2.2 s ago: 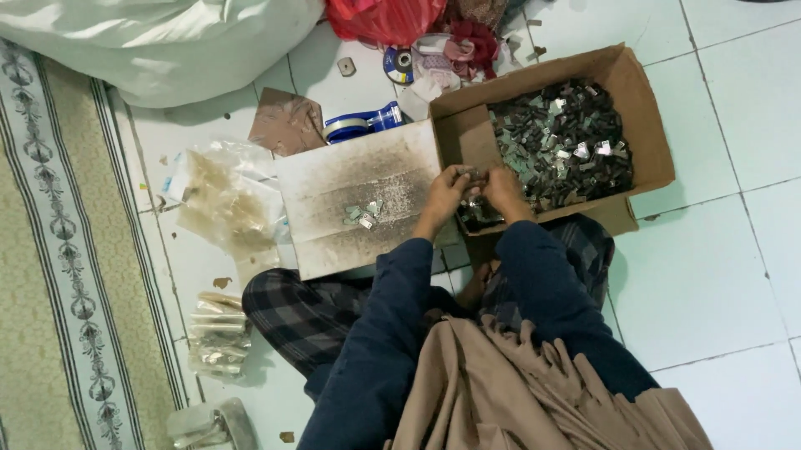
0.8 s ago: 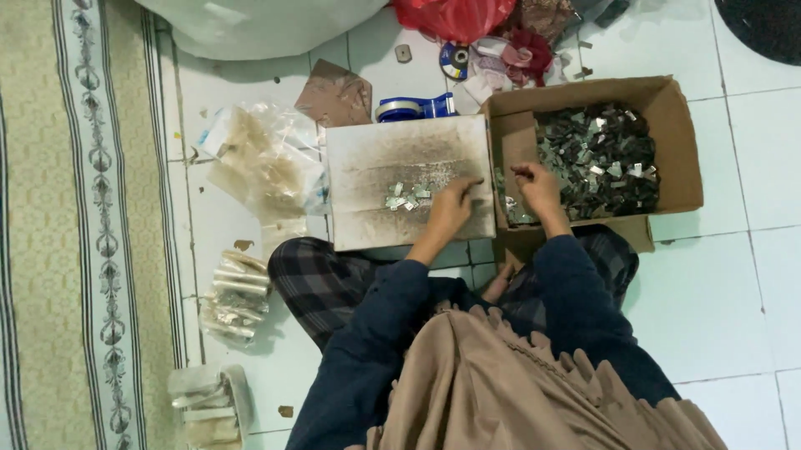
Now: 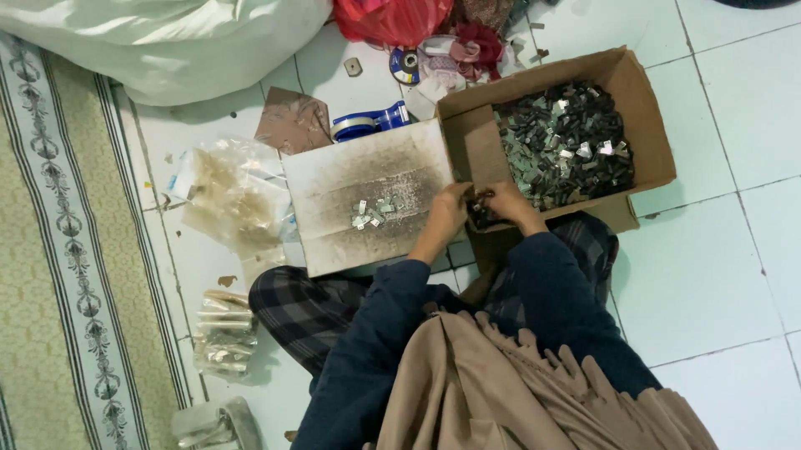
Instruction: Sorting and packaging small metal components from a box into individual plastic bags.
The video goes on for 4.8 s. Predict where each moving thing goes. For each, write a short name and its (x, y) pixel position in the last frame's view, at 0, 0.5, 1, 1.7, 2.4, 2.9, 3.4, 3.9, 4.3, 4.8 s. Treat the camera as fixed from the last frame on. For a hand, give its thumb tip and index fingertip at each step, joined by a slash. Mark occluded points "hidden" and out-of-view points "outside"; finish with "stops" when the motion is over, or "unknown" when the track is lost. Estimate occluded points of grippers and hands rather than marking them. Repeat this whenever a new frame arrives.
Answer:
handful of small shiny metal pieces: (479, 206) (490, 207) (500, 204) (498, 202) (498, 202) (476, 198) (380, 191) stops
left hand: (463, 198)/(471, 182) (473, 189)/(475, 178) (496, 198)/(495, 190) (488, 189)/(489, 190) (484, 190)/(489, 189) (465, 191)/(469, 190) (394, 201)/(402, 183) (488, 201)/(493, 200) (489, 205)/(492, 197) (354, 204)/(344, 190)
right hand: (486, 202)/(484, 196) (501, 202)/(493, 177) (506, 192)/(503, 178) (506, 196)/(505, 178) (508, 198)/(517, 165) (482, 201)/(476, 179) (459, 180)/(453, 166) (504, 192)/(509, 192) (514, 194)/(512, 193) (442, 179)/(445, 174)

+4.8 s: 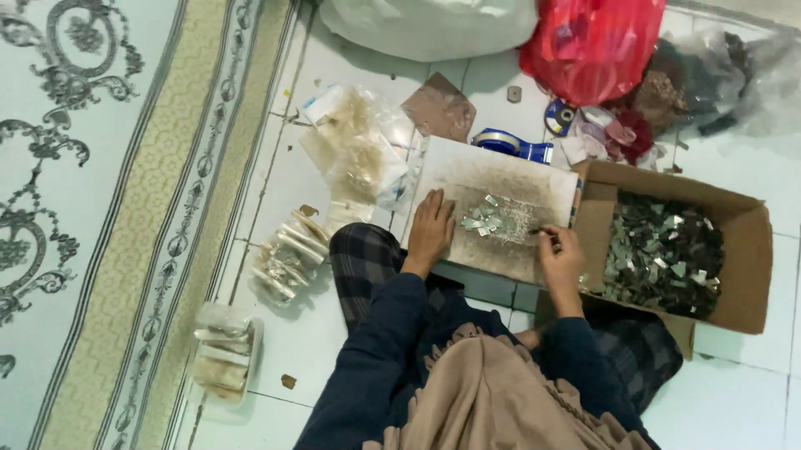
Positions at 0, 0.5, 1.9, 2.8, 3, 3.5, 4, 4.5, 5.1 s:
clear plastic bag: hidden (381, 191) (449, 141) (436, 233) (430, 235) (450, 256) (455, 250) (442, 247) (450, 232)
left hand: (454, 215)/(453, 199) (445, 223)/(443, 209) (395, 204)/(417, 199) (459, 242)/(444, 240) (465, 252)/(443, 228) (453, 270)/(447, 221) (439, 266)/(446, 229) (438, 247)/(454, 253) (451, 238)/(463, 216)
right hand: (544, 233)/(547, 231) (404, 179)/(401, 175) (521, 126)/(529, 96) (444, 282)/(459, 271) (453, 271)/(463, 269) (474, 256)/(475, 259) (490, 242)/(489, 243) (500, 214)/(495, 198) (512, 221)/(504, 209)

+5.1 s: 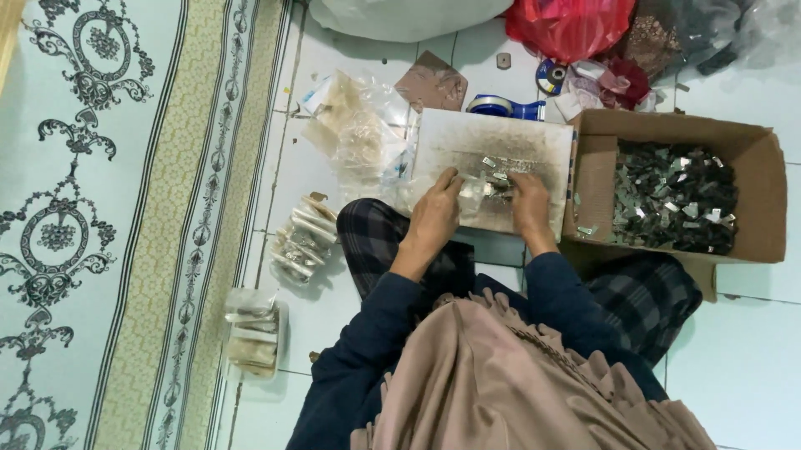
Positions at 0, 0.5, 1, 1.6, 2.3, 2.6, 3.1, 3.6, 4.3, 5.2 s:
clear plastic bag: (451, 196) (450, 199) (435, 187) (468, 197) (460, 195) (474, 199) (479, 191) (470, 192) (481, 203) (460, 188)
left hand: (453, 202)/(462, 179) (466, 201)/(472, 175) (426, 183)/(427, 152) (476, 199)/(475, 172) (452, 188)/(451, 159) (478, 193)/(477, 168) (480, 193)/(480, 167) (467, 202)/(465, 163) (512, 200)/(508, 175) (456, 185)/(455, 153)
right hand: (516, 186)/(507, 174) (492, 178)/(482, 168) (470, 201)/(464, 195) (498, 183)/(488, 170) (489, 193)/(484, 189) (516, 189)/(516, 177) (521, 178)/(521, 164) (521, 199)/(522, 195) (527, 171)/(525, 162) (531, 168)/(526, 156)

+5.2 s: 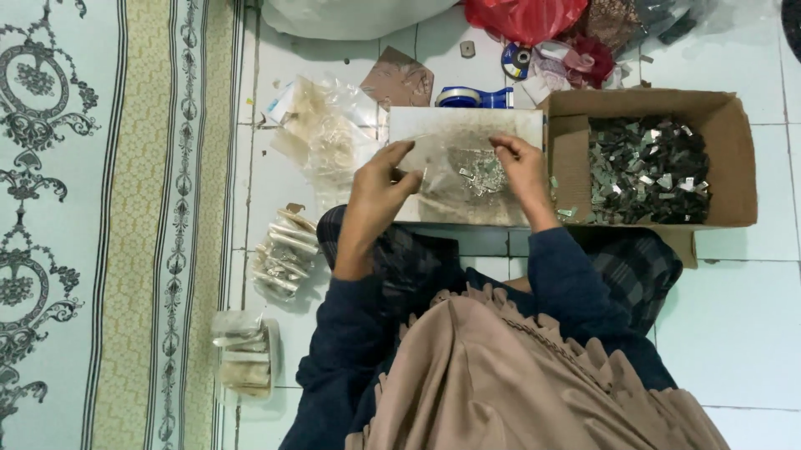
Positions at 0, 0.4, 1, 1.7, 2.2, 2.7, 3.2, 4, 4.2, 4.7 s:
clear plastic bag: (423, 179) (352, 184) (421, 206) (436, 201) (436, 199) (439, 196) (440, 198) (447, 188) (445, 187) (443, 194)
left hand: (419, 176)/(414, 143) (339, 195)/(325, 161) (453, 202)/(454, 176) (448, 194)/(441, 168) (457, 192)/(452, 165) (461, 187)/(455, 160) (461, 194)/(457, 169) (444, 177)/(435, 146) (440, 178)/(432, 147) (452, 182)/(445, 155)
right hand: (498, 148)/(492, 136) (414, 156)/(408, 147) (485, 188)/(480, 180) (479, 188)/(476, 170) (486, 189)/(487, 185) (493, 179)/(503, 166) (493, 195)/(495, 192) (479, 195)/(486, 186) (476, 190)/(479, 187) (468, 161)/(467, 155)

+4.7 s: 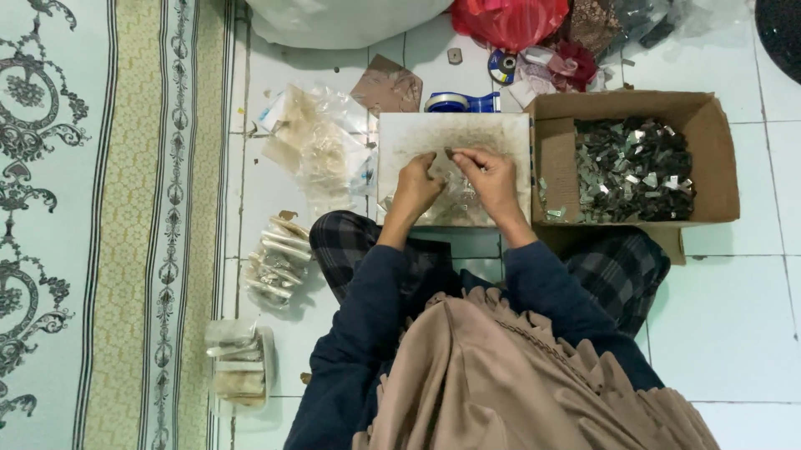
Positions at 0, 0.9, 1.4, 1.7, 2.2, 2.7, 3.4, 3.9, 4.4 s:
left hand: (440, 181)/(433, 155) (435, 177)/(428, 150) (434, 180)/(427, 153) (438, 192)/(434, 166) (450, 187)/(447, 160) (440, 181)/(433, 149) (464, 196)/(461, 168) stops
right hand: (455, 159)/(454, 154) (459, 176)/(446, 131) (463, 206)/(469, 194) (468, 193)/(472, 190) (489, 171)/(489, 162) (490, 201)/(496, 193) (485, 186)/(490, 179) (509, 184)/(508, 178) (507, 187)/(511, 183)

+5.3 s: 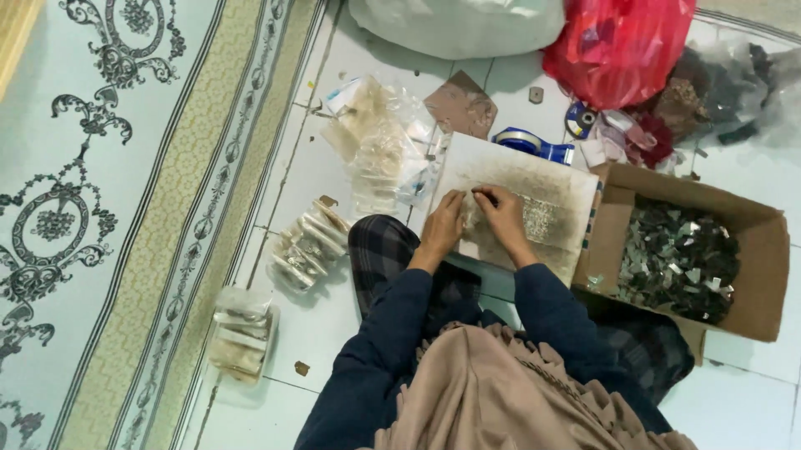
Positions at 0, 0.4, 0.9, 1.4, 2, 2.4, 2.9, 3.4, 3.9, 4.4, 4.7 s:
clear plastic bag: (464, 219) (453, 224) (445, 224) (466, 207) (494, 205) (518, 210) (513, 199) (554, 176) (572, 177) (565, 162) (525, 137)
left hand: (459, 217)/(466, 193) (455, 218)/(458, 212) (442, 220)/(447, 232) (456, 210)/(462, 200) (478, 201)/(490, 182) (508, 200)/(516, 179) (496, 164)/(500, 149) (509, 216)/(500, 191) (493, 191)/(486, 174) (487, 192)/(492, 179) (460, 166)/(461, 150)
right hand: (475, 195)/(476, 192) (436, 165)/(437, 162) (427, 150)/(428, 156) (453, 157)/(458, 156) (531, 200)/(531, 196) (518, 205)/(523, 196) (538, 188)/(553, 161) (603, 175)/(629, 140) (652, 163)/(668, 142) (651, 144)/(661, 134) (576, 129)/(583, 120)

